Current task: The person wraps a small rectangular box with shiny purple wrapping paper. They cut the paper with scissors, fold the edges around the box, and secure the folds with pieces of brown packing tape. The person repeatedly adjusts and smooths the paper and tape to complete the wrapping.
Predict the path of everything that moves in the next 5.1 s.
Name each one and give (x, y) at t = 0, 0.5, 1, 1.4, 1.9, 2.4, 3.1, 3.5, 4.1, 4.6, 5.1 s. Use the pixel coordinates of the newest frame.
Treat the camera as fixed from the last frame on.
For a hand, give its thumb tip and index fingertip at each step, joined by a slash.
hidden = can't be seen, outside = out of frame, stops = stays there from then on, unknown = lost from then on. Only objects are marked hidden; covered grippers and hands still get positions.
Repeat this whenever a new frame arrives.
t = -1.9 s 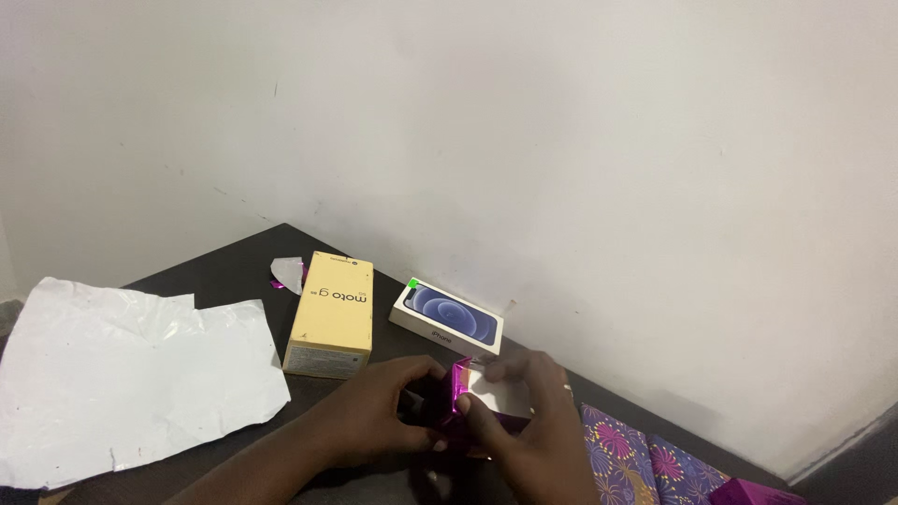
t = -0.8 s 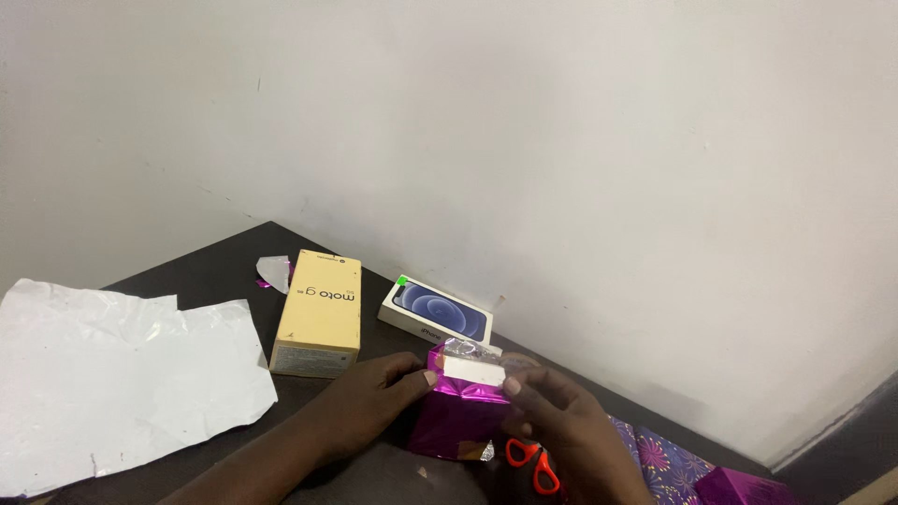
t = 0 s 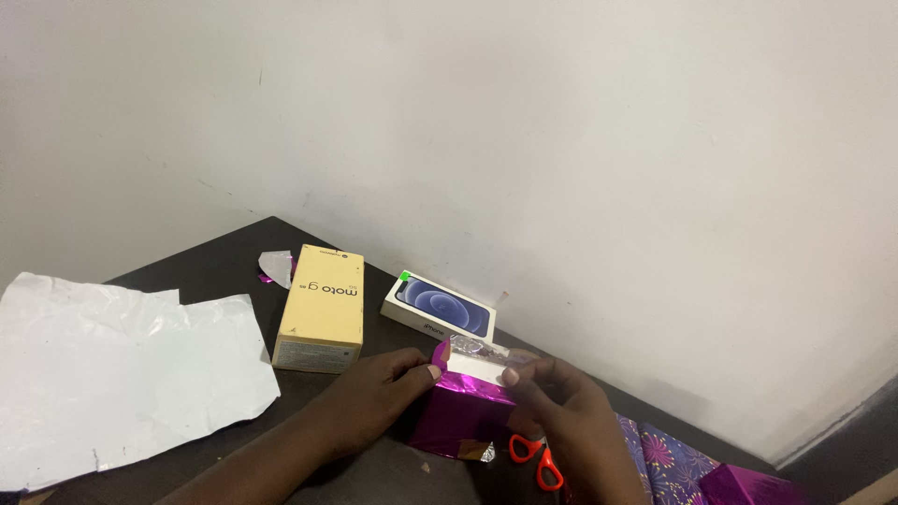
small box wrapped in shiny purple paper: (467, 400) (455, 402) (467, 405) (455, 378) (455, 393) (450, 391) (455, 400) (458, 404) stops
roll of brown packing tape: (525, 369) (525, 369) (525, 369) (528, 391) (528, 380) stops
left hand: (432, 367)/(431, 387) (436, 366)/(433, 389) (436, 371)/(430, 390) (435, 402)/(426, 357) (429, 462)/(446, 355) (430, 454)/(442, 374) (438, 430)/(437, 385) (442, 445)/(443, 383) (438, 407)/(442, 373) (441, 414)/(450, 382) (437, 420)/(451, 394)
right hand: (505, 370)/(513, 385) (467, 408)/(476, 393) (568, 387)/(570, 384) (554, 383)/(562, 383) (488, 374)/(494, 349) (468, 408)/(465, 393) (473, 399)/(478, 401) (469, 406)/(480, 362) (485, 405)/(483, 394) (500, 391)/(493, 369) (536, 390)/(537, 380)

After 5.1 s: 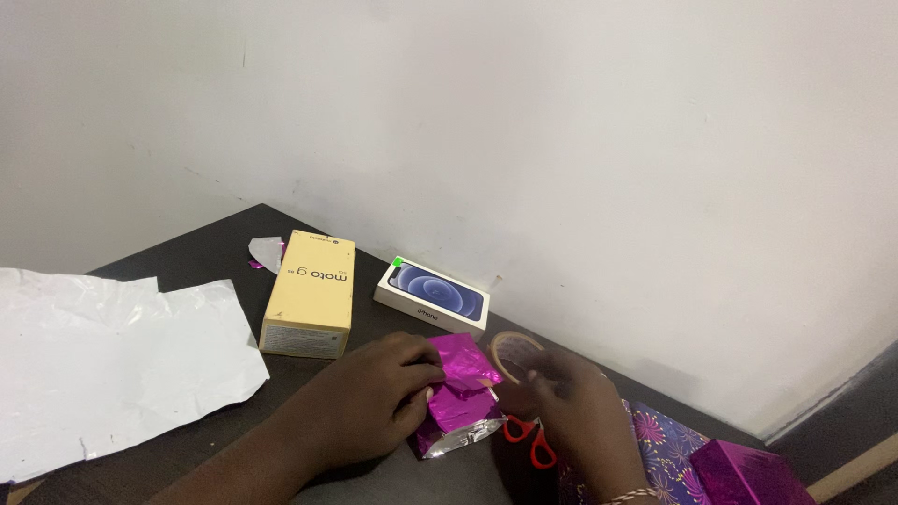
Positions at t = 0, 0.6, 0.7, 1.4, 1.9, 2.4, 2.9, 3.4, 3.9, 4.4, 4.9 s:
small box wrapped in shiny purple paper: (455, 393) (444, 394) (446, 391) (448, 393) (454, 394) (447, 396) (450, 391) (453, 387) (444, 359) (456, 351) (437, 369)
left hand: (429, 405)/(443, 379) (429, 387)/(433, 336) (426, 376)/(417, 318) (429, 393)/(435, 348) (430, 391)/(430, 351) (425, 393)/(433, 350) (423, 396)/(443, 375) (431, 403)/(446, 356) (418, 386)/(434, 328) (407, 342)/(392, 304) (419, 356)/(417, 308)
right hand: (529, 373)/(529, 363) (463, 377)/(476, 353) (468, 371)/(486, 342) (465, 387)/(486, 348) (519, 364)/(516, 347) (452, 400)/(456, 390) (484, 397)/(461, 375) (482, 385)/(493, 407) (458, 382)/(465, 373) (474, 367)/(495, 326) (462, 385)/(468, 347)

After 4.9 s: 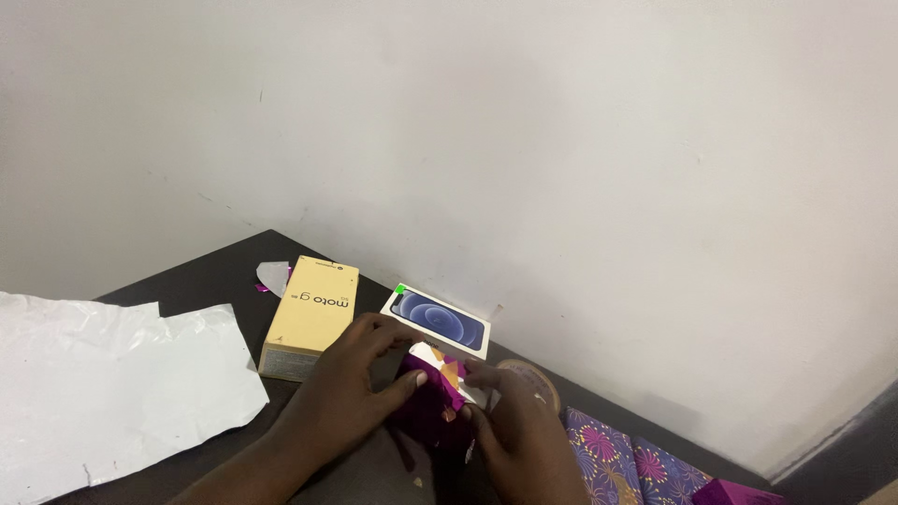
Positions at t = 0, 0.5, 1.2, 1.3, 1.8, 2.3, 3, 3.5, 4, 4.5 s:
small box wrapped in shiny purple paper: (439, 393) (434, 397) (441, 390) (441, 389) (444, 392) (451, 385) (467, 383) (474, 383) (469, 370) (478, 376)
left hand: (421, 380)/(420, 331) (427, 374)/(406, 318) (428, 345)/(403, 314) (429, 344)/(402, 318) (429, 343)/(395, 333) (424, 327)/(399, 328) (427, 331)/(427, 337) (459, 380)/(423, 360) (451, 374)/(425, 339) (465, 387)/(434, 345)
right hand: (464, 410)/(470, 371) (456, 410)/(464, 369) (486, 375)/(526, 362) (488, 378)/(527, 375) (455, 394)/(491, 374) (483, 369)/(514, 370) (503, 366)/(492, 366) (509, 362)/(500, 372) (512, 356)/(498, 359) (493, 368)/(502, 361)

